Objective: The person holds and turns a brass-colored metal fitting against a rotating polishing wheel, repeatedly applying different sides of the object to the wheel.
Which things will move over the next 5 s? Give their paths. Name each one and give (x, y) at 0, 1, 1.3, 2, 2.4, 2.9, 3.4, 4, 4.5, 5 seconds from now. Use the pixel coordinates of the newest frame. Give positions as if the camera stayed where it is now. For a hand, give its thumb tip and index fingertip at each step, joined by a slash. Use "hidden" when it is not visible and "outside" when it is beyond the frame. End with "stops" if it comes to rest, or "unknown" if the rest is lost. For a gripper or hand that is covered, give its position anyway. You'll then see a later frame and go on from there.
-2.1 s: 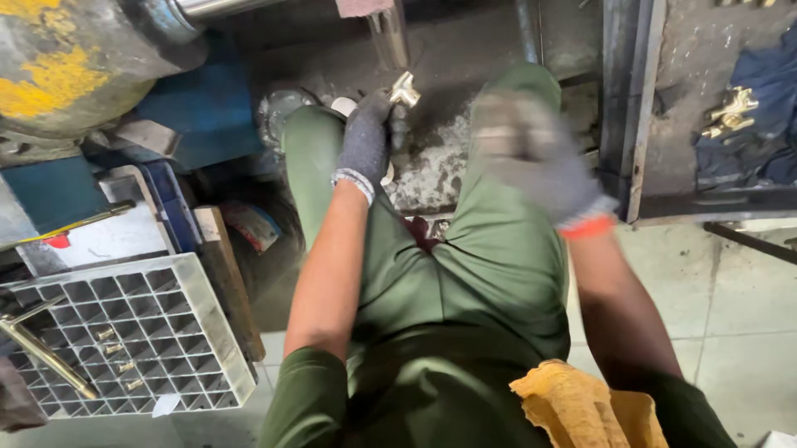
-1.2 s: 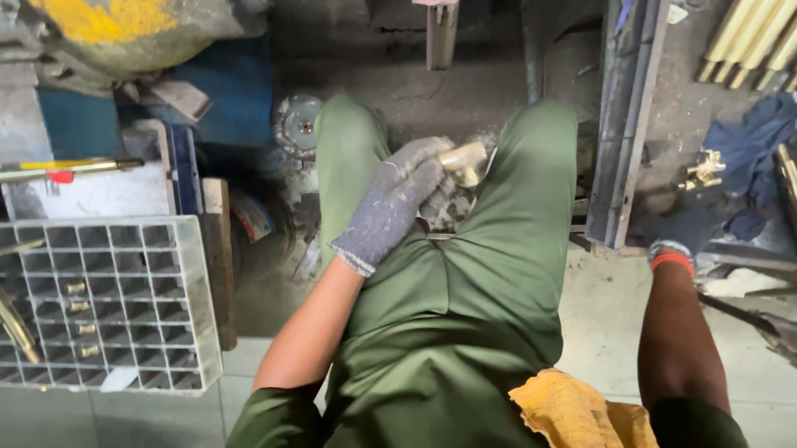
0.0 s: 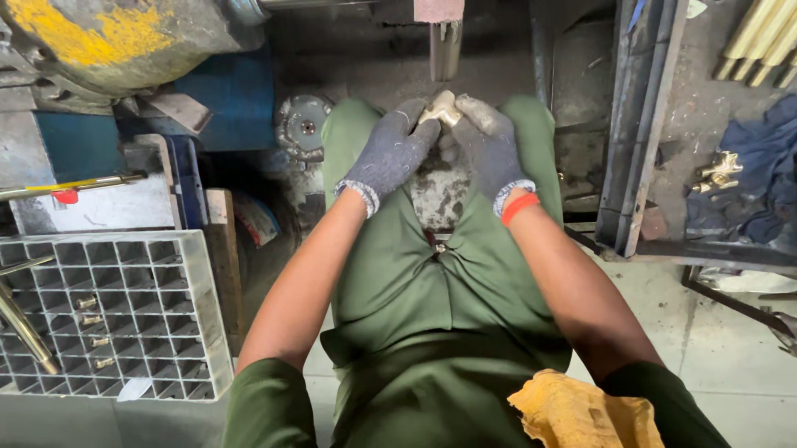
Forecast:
brass T-shaped fitting: (441, 109) (436, 88) (440, 89) (450, 122) (457, 203) (462, 216) (461, 92) (462, 76) (460, 81) (457, 112)
left hand: (435, 118)/(436, 114) (428, 93)/(426, 104) (436, 91)/(428, 101) (439, 141)/(436, 112) (439, 230)/(434, 183) (438, 241)/(440, 192) (434, 75)/(445, 106) (433, 69)/(445, 85) (431, 66)/(448, 89) (427, 99)/(441, 119)
right hand: (453, 115)/(447, 107) (453, 91)/(443, 100) (455, 87)/(449, 96) (468, 126)/(460, 114) (460, 218)/(471, 181) (465, 232)/(485, 185) (464, 109)/(479, 79) (451, 85)/(474, 83) (450, 87)/(475, 93) (457, 131)/(463, 121)

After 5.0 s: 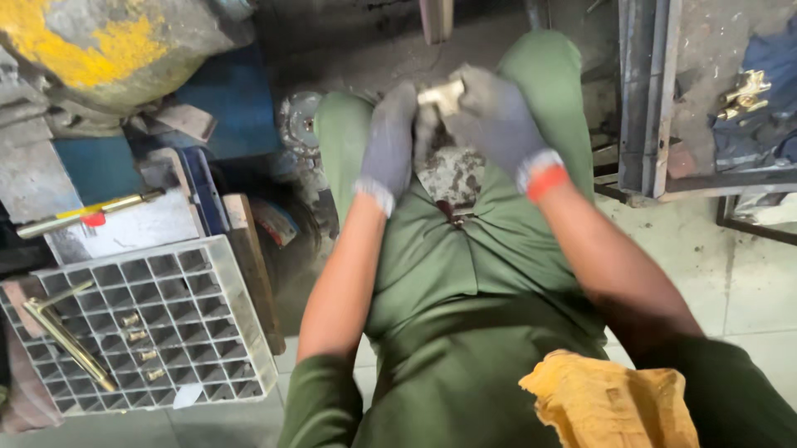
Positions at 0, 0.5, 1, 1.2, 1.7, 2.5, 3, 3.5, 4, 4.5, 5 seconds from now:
brass T-shaped fitting: (441, 96) (486, 195) (500, 216) (491, 226) (487, 225) (510, 215) (490, 188) (446, 64) (443, 66) (447, 88) (475, 193)
left hand: (408, 88)/(426, 106) (443, 216)/(460, 198) (494, 280)/(464, 181) (493, 283)/(469, 183) (497, 278)/(454, 192) (467, 260)/(447, 191) (445, 194)/(466, 178) (422, 74)/(437, 69) (419, 70)/(430, 72) (418, 85)/(435, 107) (420, 202)/(436, 178)
right hand: (443, 116)/(448, 104) (499, 220)/(506, 154) (541, 201)/(536, 151) (527, 209)/(510, 163) (518, 230)/(515, 195) (496, 260)/(517, 188) (484, 206)/(507, 154) unknown

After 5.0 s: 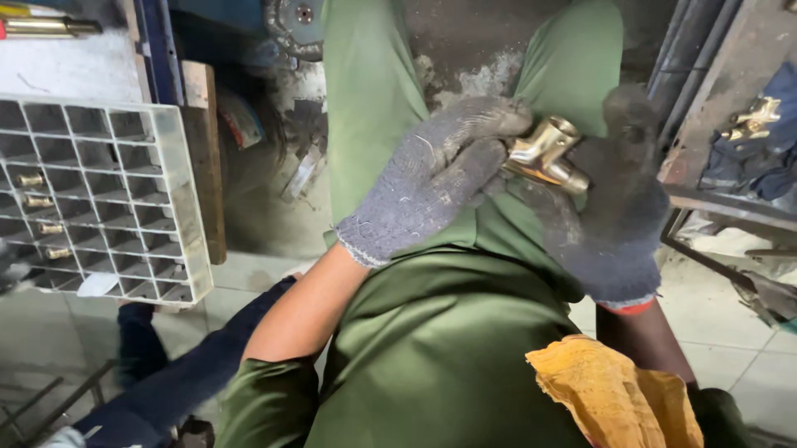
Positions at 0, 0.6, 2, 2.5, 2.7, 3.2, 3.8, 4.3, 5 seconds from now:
brass T-shaped fitting: (545, 154) (527, 190) outside (503, 91) (513, 126) (525, 143) (531, 149) (531, 161) (544, 181)
left hand: (494, 145)/(521, 121) (510, 225)/(532, 125) outside (481, 132)/(472, 49) (494, 168)/(475, 82) (518, 196)/(492, 98) (525, 205)/(506, 109) (511, 188)/(497, 89) (519, 235)/(521, 113)
right hand: (526, 171)/(590, 112) (532, 204)/(602, 108) outside (564, 56)/(535, 65) (571, 78)/(549, 85) (538, 126)/(555, 90) (578, 107)/(560, 99) (614, 160)/(598, 143) (613, 178)/(598, 162)

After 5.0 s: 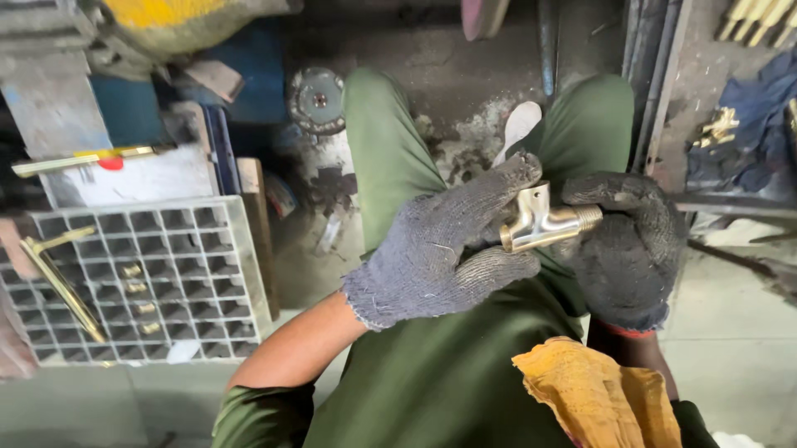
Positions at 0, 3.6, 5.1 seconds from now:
brass T-shaped fitting: (544, 224) (523, 99) (565, 170)
left hand: (529, 274)/(519, 172) (522, 137)/(511, 84) (575, 228)/(556, 129)
right hand: (604, 216)/(589, 201) (532, 106)/(543, 117) (564, 173)/(576, 144)

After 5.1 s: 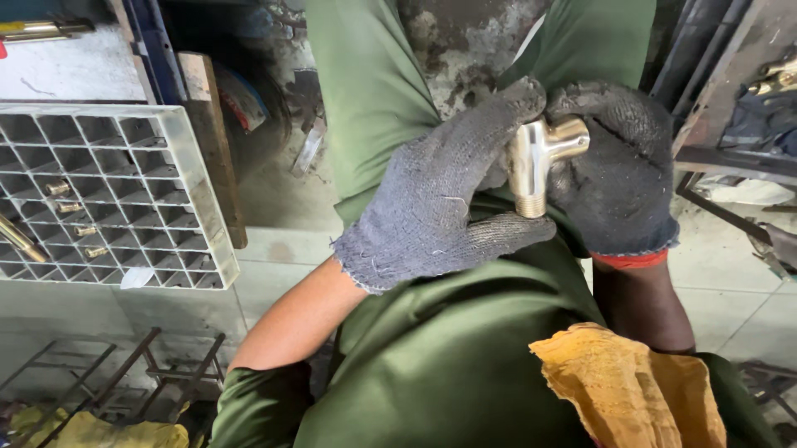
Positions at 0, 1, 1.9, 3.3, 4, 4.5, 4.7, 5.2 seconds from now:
brass T-shaped fitting: (536, 156) (539, 147) (544, 145) (79, 180) (76, 145) stops
left hand: (542, 230)/(523, 102) (473, 149)/(496, 128) (499, 130)/(505, 133) (62, 196)/(69, 199) (197, 177)/(191, 173) (453, 108)/(455, 85) (489, 75)/(483, 64) (547, 67)/(532, 54)
right hand: (541, 153)/(561, 113) (536, 181)/(573, 98) (534, 158)/(567, 160) (489, 92)/(488, 95) (482, 97)/(480, 106) (534, 106)/(535, 79) (696, 91)/(694, 77) (793, 128)/outside

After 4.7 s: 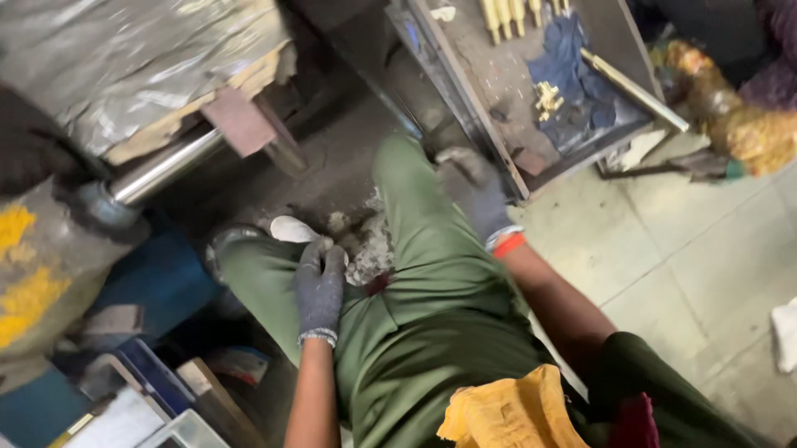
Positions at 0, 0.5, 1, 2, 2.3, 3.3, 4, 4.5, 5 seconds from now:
brass T-shaped fitting: (547, 102) (547, 102) (573, 69) (422, 208) (396, 236) (403, 235) (414, 224) (400, 230) (402, 237)
left hand: (338, 251)/(333, 244) (371, 215)/(359, 211) (379, 200)/(369, 195) (375, 197)/(378, 174) (321, 251)/(337, 247) (323, 274)/(335, 264) (329, 275)/(339, 277) (352, 279)/(332, 270) (349, 265)/(349, 241)
right hand: (458, 169)/(450, 163) (556, 116)/(571, 99) (576, 68)/(593, 54) (442, 194)/(419, 170) (393, 277)/(363, 213) (379, 261)/(379, 255) (434, 238)/(423, 223) (376, 260)/(356, 221) (408, 249)/(381, 199)

